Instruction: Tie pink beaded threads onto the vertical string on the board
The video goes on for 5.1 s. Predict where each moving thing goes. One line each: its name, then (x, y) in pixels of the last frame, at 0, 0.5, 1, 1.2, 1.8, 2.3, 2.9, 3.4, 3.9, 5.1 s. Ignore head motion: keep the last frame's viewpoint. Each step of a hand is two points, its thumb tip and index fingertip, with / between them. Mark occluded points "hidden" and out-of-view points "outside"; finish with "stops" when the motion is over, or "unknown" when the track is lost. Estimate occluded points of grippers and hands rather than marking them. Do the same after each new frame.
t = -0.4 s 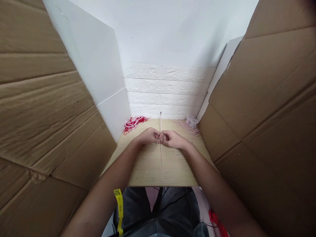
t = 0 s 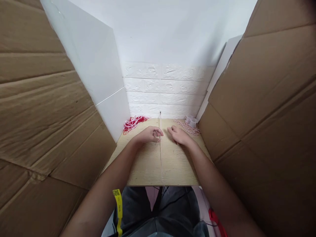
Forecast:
thin pink beaded thread: (162, 138) (162, 138) (162, 135) (162, 136) (162, 135) (163, 133) (167, 128) (164, 135) (166, 140) (166, 138)
left hand: (161, 142)/(161, 137) (160, 139)/(160, 138) (162, 135)/(162, 134) (165, 135)/(163, 134) (165, 135)/(163, 134) (161, 133)/(161, 133) (161, 126)/(157, 135) (161, 136)/(154, 140) (158, 141)/(152, 143) (157, 138)/(155, 139)
right hand: (167, 130)/(169, 134) (164, 134)/(173, 150) (163, 131)/(163, 132) (161, 138)/(160, 126) (162, 138)/(159, 125) (169, 133)/(163, 124) (185, 122)/(179, 116) (172, 134)/(168, 133) (178, 143)/(178, 143) (180, 140)/(179, 140)

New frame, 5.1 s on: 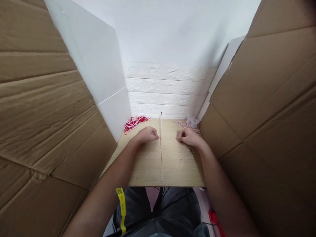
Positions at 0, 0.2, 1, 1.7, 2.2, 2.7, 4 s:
thin pink beaded thread: (167, 138) (167, 137) (166, 135) (164, 141) (165, 142) (164, 144) (162, 146)
left hand: (158, 138)/(156, 139) (158, 138)/(156, 139) (158, 138)/(155, 139) (158, 138)/(156, 139) (158, 138)/(156, 138) (159, 146)/(159, 146) (160, 150)/(160, 150)
right hand: (181, 141)/(180, 141) (179, 132)/(178, 131) (173, 131)/(173, 130) (172, 151)/(163, 141) (177, 153)/(171, 150) (172, 154)/(170, 148) (168, 152)/(166, 149)

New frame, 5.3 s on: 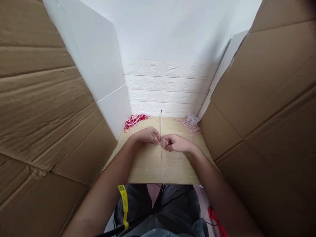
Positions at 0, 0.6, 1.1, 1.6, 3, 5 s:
left hand: (158, 145)/(160, 142) (151, 134)/(151, 136) (149, 127)/(149, 123) (159, 144)/(158, 144) (146, 136)/(142, 135) (160, 140)/(160, 140)

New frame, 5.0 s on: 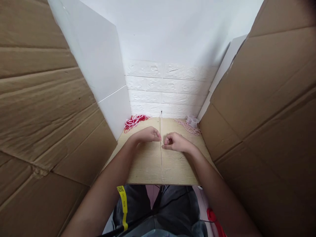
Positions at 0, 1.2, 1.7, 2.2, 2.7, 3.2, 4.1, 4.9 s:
left hand: (160, 141)/(160, 141) (157, 146)/(155, 147) (160, 144)/(157, 145) (158, 143)/(156, 146) (157, 141)/(154, 142) (154, 139)/(152, 139) (153, 139)/(150, 139) (160, 143)/(161, 141)
right hand: (165, 148)/(166, 147) (166, 147)/(166, 147) (166, 147)/(166, 147) (166, 146)/(169, 147) (166, 144)/(169, 146) (166, 143)/(170, 145) (167, 141)/(171, 143) (163, 143)/(162, 143)

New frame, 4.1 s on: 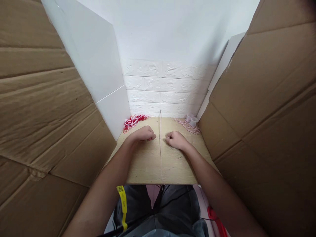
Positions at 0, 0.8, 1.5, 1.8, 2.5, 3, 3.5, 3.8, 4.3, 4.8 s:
thin pink beaded thread: (160, 138) (160, 139) (162, 139) (162, 137) (163, 136) (161, 139) (161, 142) (162, 137) (163, 140) (164, 144)
left hand: (153, 139)/(149, 139) (160, 142)/(161, 140) (154, 136)/(152, 136) (151, 133)/(150, 134) (150, 131)/(146, 132) (160, 133)/(153, 136) (152, 129)/(147, 130) (150, 132)/(147, 133) (148, 134)/(147, 133) (152, 133)/(152, 128)
right hand: (167, 140)/(171, 143) (163, 143)/(162, 142) (171, 130)/(175, 138) (176, 132)/(176, 135) (187, 126)/(186, 128) (160, 139)/(156, 139) (167, 135)/(164, 139) (185, 129)/(185, 136) (174, 138)/(178, 149) (168, 145)/(166, 142)

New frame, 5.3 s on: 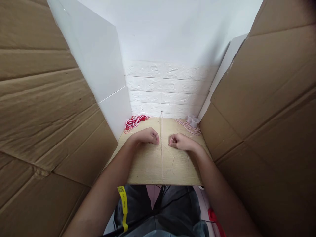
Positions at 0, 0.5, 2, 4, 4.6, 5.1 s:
left hand: (158, 145)/(158, 144) (158, 144)/(157, 144) (162, 140)/(157, 144) (152, 122)/(149, 125) (154, 136)/(152, 133) (154, 133)/(150, 130)

